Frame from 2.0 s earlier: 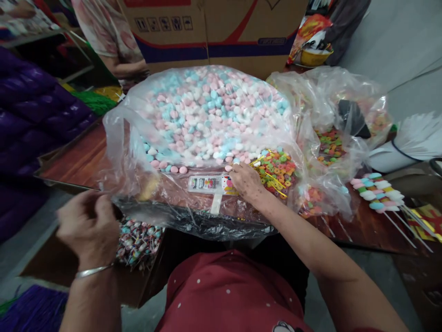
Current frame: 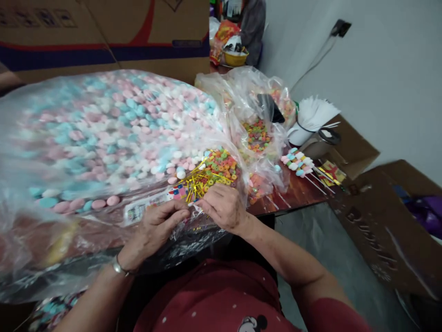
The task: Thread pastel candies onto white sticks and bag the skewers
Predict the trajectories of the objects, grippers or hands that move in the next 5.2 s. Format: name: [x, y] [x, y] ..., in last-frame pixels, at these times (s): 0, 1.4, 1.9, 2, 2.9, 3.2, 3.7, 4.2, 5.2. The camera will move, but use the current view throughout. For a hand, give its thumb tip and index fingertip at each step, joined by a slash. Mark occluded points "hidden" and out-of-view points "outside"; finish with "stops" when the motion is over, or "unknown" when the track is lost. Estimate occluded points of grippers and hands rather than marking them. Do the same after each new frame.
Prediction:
pastel candy skewer on white stick: [294, 166] [227, 191] [221, 196] [221, 196] [223, 200] [233, 198] [215, 204] [222, 198] [220, 190]
clear printed candy bag: [194, 211] [175, 213] [173, 216] [174, 216] [181, 219] [169, 218] [172, 208] [166, 216] [178, 214]
left hand: [189, 212]/[187, 218] [180, 213]/[182, 219] [182, 215]/[182, 221] [181, 215]/[182, 221] [184, 215]/[183, 224] [173, 217]/[172, 226] [188, 208]/[191, 213] [181, 215]/[185, 219] [185, 215]/[191, 220]
right hand: [196, 202]/[205, 211] [260, 191]/[253, 188] [255, 192]/[247, 190] [254, 193]/[246, 191] [254, 194]/[248, 192] [250, 189]/[258, 192] [223, 197]/[232, 205] [236, 187]/[245, 191] [250, 188]/[248, 186]

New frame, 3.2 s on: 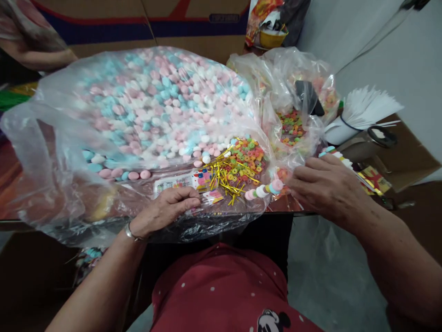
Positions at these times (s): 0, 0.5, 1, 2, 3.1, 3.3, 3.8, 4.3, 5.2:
pastel candy skewer on white stick: [264, 191] [243, 194] [252, 189] [254, 181] [242, 205] [238, 214] [245, 232] [239, 227] [234, 228]
clear printed candy bag: [207, 199] [217, 193] [212, 196] [217, 198] [213, 226] [213, 234] [231, 259] [223, 244] [216, 252]
left hand: [201, 199]/[198, 208] [217, 194]/[218, 199] [208, 199]/[210, 204] [213, 200]/[216, 206] [230, 225]/[228, 222] [237, 228]/[235, 222] [251, 252]/[247, 219] [232, 263]/[227, 250] [236, 256]/[229, 245]
right hand: [285, 185]/[291, 189] [252, 188]/[260, 198] [269, 181]/[277, 186] [287, 184]/[284, 181] [268, 194]/[266, 197] [264, 201]/[265, 209] [259, 213]/[267, 221] unknown

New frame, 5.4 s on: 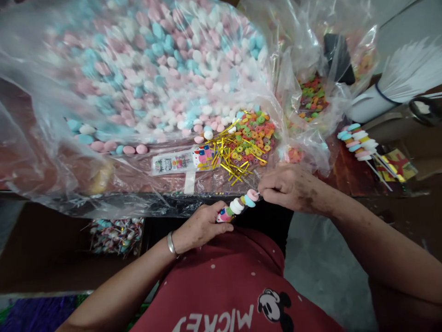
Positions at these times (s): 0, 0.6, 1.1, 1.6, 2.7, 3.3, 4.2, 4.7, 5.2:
pastel candy skewer on white stick: [238, 206] [236, 211] [235, 220] [224, 179] [210, 180] [215, 172] [212, 175] [215, 167] [211, 170]
clear printed candy bag: [221, 219] [226, 221] [228, 231] [190, 174] [185, 158] [200, 143] [199, 161] [205, 155] [199, 158]
left hand: [232, 227]/[224, 221] [239, 227]/[234, 215] [247, 241]/[243, 223] unknown
right hand: [260, 189]/[267, 199] [254, 197]/[269, 204] [246, 202]/[257, 207] [260, 187]/[259, 198] [232, 201]/[227, 207] [229, 196]/[224, 202] [230, 198]/[224, 205] [228, 193]/[220, 197] [227, 192]/[222, 197]

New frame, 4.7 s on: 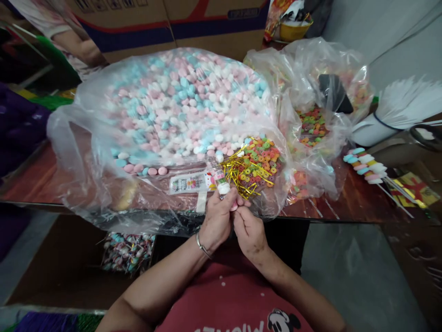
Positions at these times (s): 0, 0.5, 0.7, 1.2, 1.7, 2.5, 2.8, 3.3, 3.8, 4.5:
pastel candy skewer on white stick: [224, 189] [221, 192] [225, 196] [223, 187] [217, 184] [220, 186] [216, 186] [215, 186] [217, 178] [226, 166]
clear printed candy bag: [216, 179] [212, 182] [217, 183] [218, 180] [213, 180] [215, 180] [214, 182] [213, 183] [215, 176] [226, 164]
left hand: [236, 186]/[236, 191] [224, 167]/[223, 170] [227, 177]/[227, 175] [211, 175]/[226, 173] [217, 161]/[218, 169] [220, 164]/[224, 172] [205, 159]/[214, 167] [203, 161]/[212, 168] [237, 187]/[236, 185] [242, 189]/[248, 202]
right hand: [236, 214]/[228, 218] [235, 213]/[230, 217] [236, 212]/[232, 218] [236, 207]/[234, 217] [240, 213]/[233, 203] [240, 207]/[233, 205] [238, 209]/[232, 210] [235, 209]/[231, 212] [238, 202]/[237, 196] [237, 207]/[228, 209]

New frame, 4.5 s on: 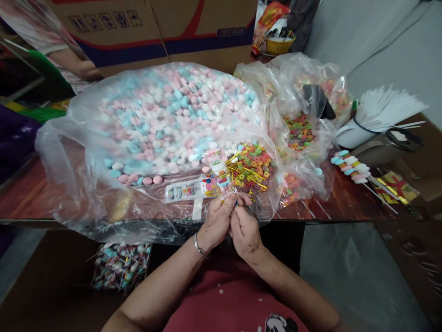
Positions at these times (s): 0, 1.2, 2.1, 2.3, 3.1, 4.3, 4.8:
pastel candy skewer on white stick: [220, 172] [243, 207] [247, 208] [238, 196] [232, 191] [248, 182] [237, 178]
clear printed candy bag: [219, 171] [243, 207] [249, 206] [239, 195] [234, 189] [249, 180] [239, 175]
gold twist tie: hidden hidden hidden hidden hidden [240, 205] [231, 201]
left hand: [235, 194]/[242, 206] [238, 211]/[249, 224] [236, 226]/[233, 239] [234, 221]/[231, 233] [223, 211]/[225, 221] [233, 200]/[233, 210] [230, 198]/[228, 201]
right hand: [231, 212]/[223, 214] [242, 199]/[244, 187] [248, 208]/[252, 191] [236, 218]/[230, 208] [246, 192]/[242, 182] [241, 186]/[236, 189] [231, 198]/[231, 205]

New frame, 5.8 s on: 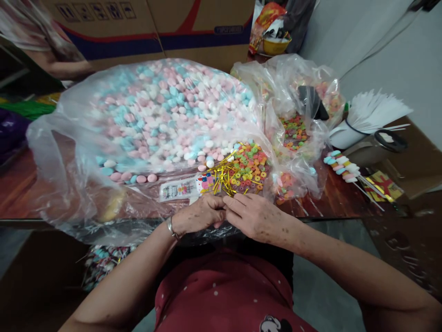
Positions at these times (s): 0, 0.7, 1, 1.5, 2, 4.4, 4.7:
pastel candy skewer on white stick: hidden hidden hidden hidden hidden [217, 176] [198, 246]
clear printed candy bag: hidden hidden hidden hidden hidden [217, 176] [195, 254]
gold twist tie: hidden hidden [228, 212] [229, 212] [229, 202] hidden [207, 206]
left hand: [226, 219]/[222, 224] [229, 222]/[227, 229] [232, 219]/[226, 227] [232, 217]/[227, 225] [234, 203]/[220, 212] [157, 198]/[201, 238] [199, 178]/[227, 195]
right hand: [227, 218]/[230, 217] [236, 216]/[233, 217] [231, 214]/[230, 213] [234, 213]/[232, 218] [232, 207]/[231, 206] [225, 191]/[221, 198] [214, 206]/[210, 211]

